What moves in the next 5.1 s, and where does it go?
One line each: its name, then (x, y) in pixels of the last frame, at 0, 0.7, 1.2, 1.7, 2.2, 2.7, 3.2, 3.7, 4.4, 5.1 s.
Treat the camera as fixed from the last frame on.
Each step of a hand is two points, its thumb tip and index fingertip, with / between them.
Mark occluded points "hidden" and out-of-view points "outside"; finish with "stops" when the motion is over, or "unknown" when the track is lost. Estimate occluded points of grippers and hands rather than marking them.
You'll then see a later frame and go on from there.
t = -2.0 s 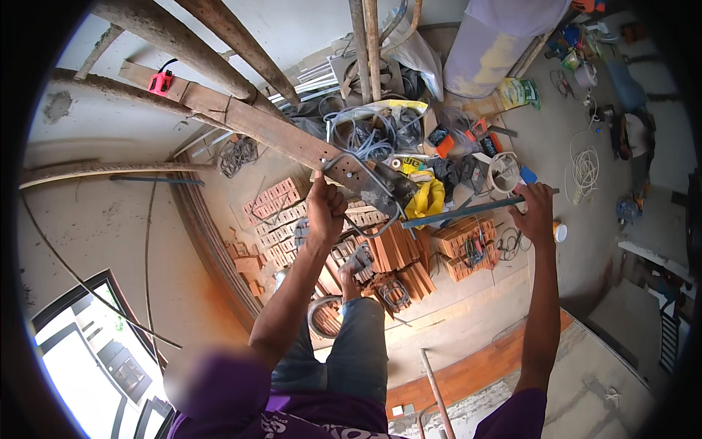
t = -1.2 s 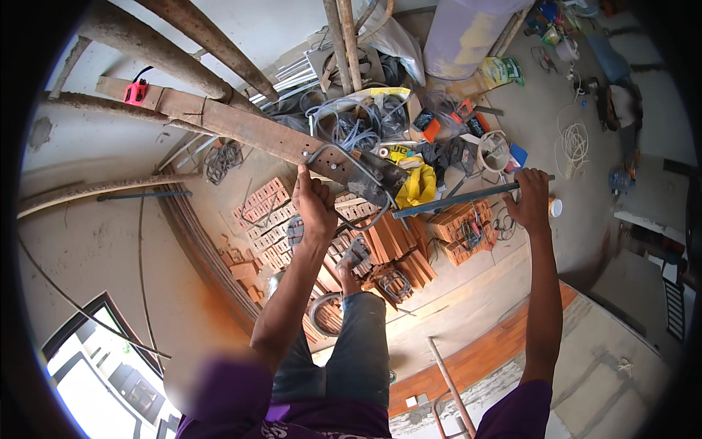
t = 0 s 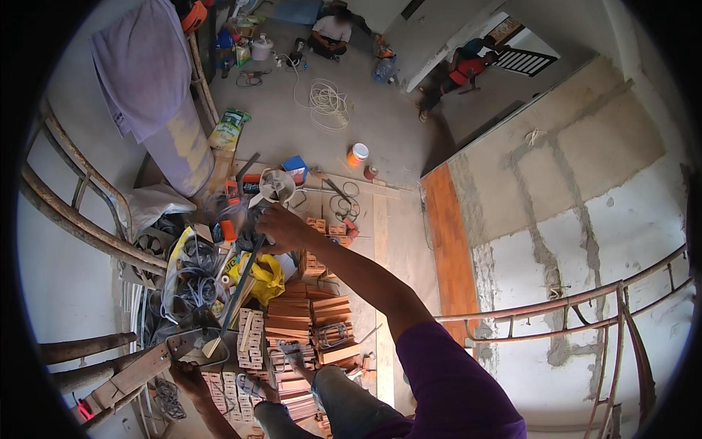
blue rebar bending wrench: (241, 285) (235, 281) (245, 310) (303, 376) (307, 390) (314, 369) (315, 307) (242, 263) (242, 259) (209, 259)
bent rebar stirrup: (199, 348) (191, 348) (193, 350) (194, 353) (198, 356) (207, 355) (215, 357) (212, 353) (211, 352) (206, 350)
left hand: (169, 361)/(175, 359) (162, 363)/(173, 373) (165, 362)/(171, 365) (163, 364)/(168, 361) (156, 366)/(164, 369) (182, 377)/(189, 377) (195, 379)/(205, 380) (185, 371)/(198, 372) (183, 368)/(193, 368) (176, 365)/(186, 364)
right hand: (262, 255)/(263, 233) (253, 252)/(254, 225) (280, 307)/(290, 301) (326, 383)/(335, 385) (326, 394)/(338, 397) (336, 376)/(347, 383) (339, 321)/(346, 329) (256, 232)/(256, 216) (258, 231)/(255, 217) (207, 216)/(196, 199)

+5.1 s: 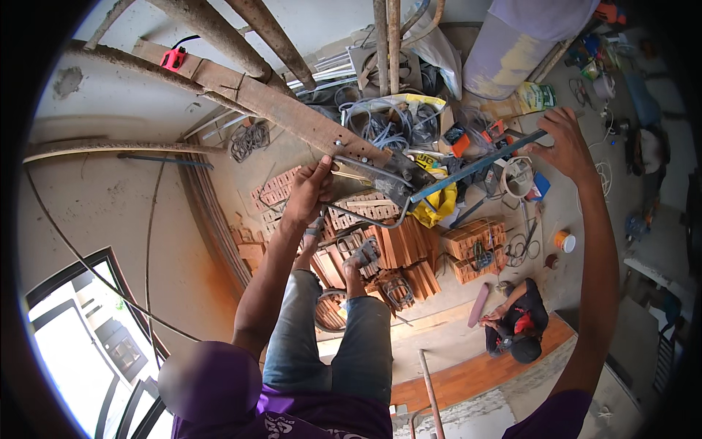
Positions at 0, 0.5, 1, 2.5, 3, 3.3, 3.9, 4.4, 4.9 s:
blue rebar bending wrench: (483, 164) (489, 179) (490, 183) (485, 173) (485, 154) (480, 150) (486, 170) (483, 187) (483, 187)
left hand: (325, 158)/(334, 170) (323, 161)/(332, 176) (326, 161)/(331, 174) (324, 168)/(335, 180) (324, 185)/(334, 197) (319, 179)/(330, 192) (327, 171)/(330, 187) (324, 166)/(329, 180) (323, 165)/(332, 176)
right hand: (531, 149)/(543, 129) (529, 176)/(543, 155) (530, 179)/(544, 158) (529, 163)/(549, 147) (529, 134)/(543, 106) (525, 128)/(538, 99) (533, 159)/(548, 136) (532, 180)/(547, 160) (533, 182)/(548, 162)

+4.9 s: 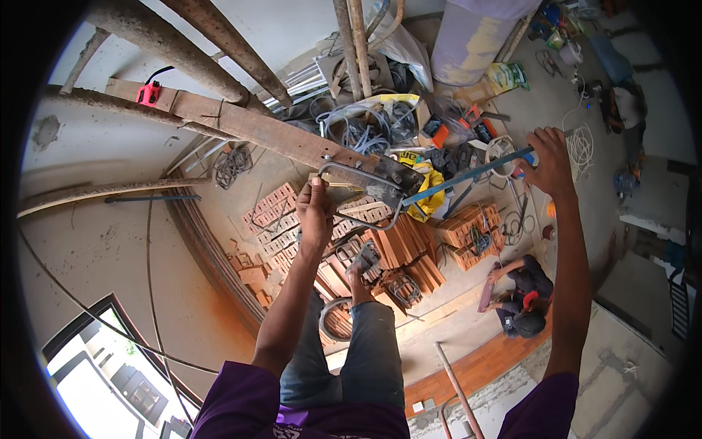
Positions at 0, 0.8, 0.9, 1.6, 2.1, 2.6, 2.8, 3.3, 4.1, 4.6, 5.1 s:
blue rebar bending wrench: (472, 175) (474, 166) (474, 165) (436, 172) (485, 171) (448, 158) (428, 154) (442, 157) (463, 203) (479, 185) (471, 166)
left hand: (314, 179)/(324, 188) (339, 179)/(339, 160) (351, 176)/(353, 153) (316, 196)/(324, 200) (321, 178)/(326, 186) (317, 190)/(328, 198) (313, 188)/(323, 193) (328, 168)/(334, 186) (324, 169)/(325, 189) stops
right hand: (518, 161)/(530, 139) (519, 154)/(533, 135) (519, 153)/(534, 134) (426, 212)/(432, 222) (425, 223)/(425, 229) (427, 216)/(430, 229) (422, 215)/(428, 229) (443, 217)/(448, 227) (513, 231)/(521, 229) (515, 186)/(524, 177) (503, 157)/(510, 142)

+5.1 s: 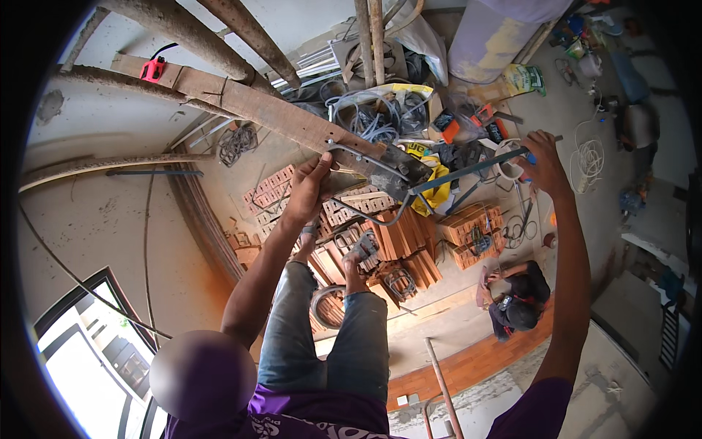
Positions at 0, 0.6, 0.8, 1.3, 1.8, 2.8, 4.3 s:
blue rebar bending wrench: (480, 166) (474, 170) (471, 173) (470, 186) (471, 196) (465, 213) (452, 239)
left hand: (325, 154)/(328, 170) (325, 153)/(330, 171) (322, 155)/(329, 172) (325, 158)/(333, 169) (324, 155)/(329, 170) (321, 156)/(314, 180) (322, 154)/(315, 178)
right hand: (514, 160)/(523, 145) (507, 164)/(517, 148) (506, 165)/(518, 154) (511, 187)/(522, 174) (505, 199)/(519, 188) (497, 225)/(511, 219) (478, 261)/(492, 259)

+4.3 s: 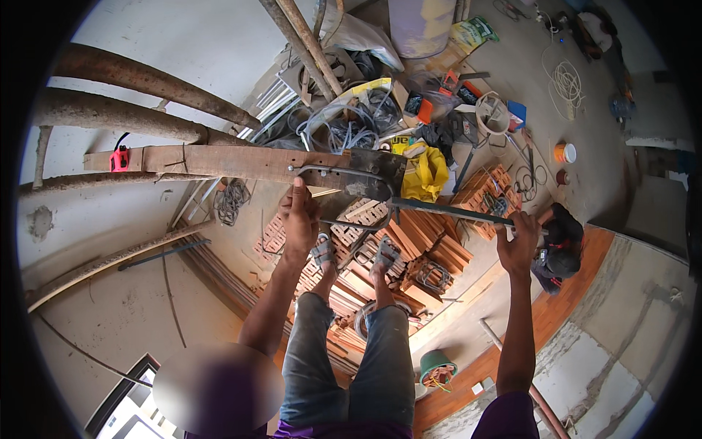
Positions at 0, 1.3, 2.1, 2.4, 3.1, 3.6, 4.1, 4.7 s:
blue rebar bending wrench: (461, 213) (507, 249) (375, 311) (372, 312) (387, 292) (386, 291) (406, 321) (389, 287)
bent rebar stirrup: (344, 198) (344, 195) (479, 249) (455, 245) (449, 279) (427, 268) (432, 271) (446, 277)
left hand: (296, 179)/(299, 205) (290, 186)/(303, 188) (459, 223)/(464, 229) (439, 237)/(442, 234) (435, 283)/(440, 288) (417, 261)/(417, 264) (437, 255)/(441, 250) (451, 270)/(447, 267)
right hand: (496, 224)/(509, 217) (501, 271)/(482, 280) (366, 316)/(359, 325) (362, 316)/(356, 323) (383, 290)/(378, 294) (380, 291)/(374, 294) (395, 318)/(390, 318) (382, 282)/(376, 283)

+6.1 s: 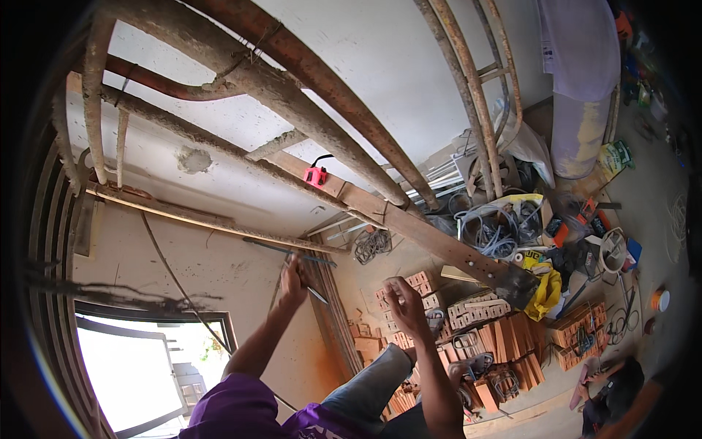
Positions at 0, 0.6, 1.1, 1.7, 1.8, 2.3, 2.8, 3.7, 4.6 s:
bent rebar stirrup: (308, 281) (306, 221) (401, 350) (480, 373) (519, 381) (550, 375) (524, 367) (513, 360) (512, 373)
red tape measure: (316, 176) (304, 202) (426, 347) (460, 435) outside outside (496, 432) (496, 428) (489, 432)
left hand: (295, 256)/(300, 261) (305, 201)/(303, 200) (404, 333)/(412, 335) (498, 370)/(490, 371) (522, 386)/(516, 385) (562, 336)/(553, 347) (533, 332)/(523, 343) (519, 326)/(510, 338) (521, 336)/(511, 352)
right hand: (388, 287)/(386, 286) (373, 300)/(377, 293) (419, 350)/(427, 335) (456, 420)/(461, 412) (457, 432)/(458, 425) (490, 426)/(486, 424) (491, 421)/(488, 417) stops

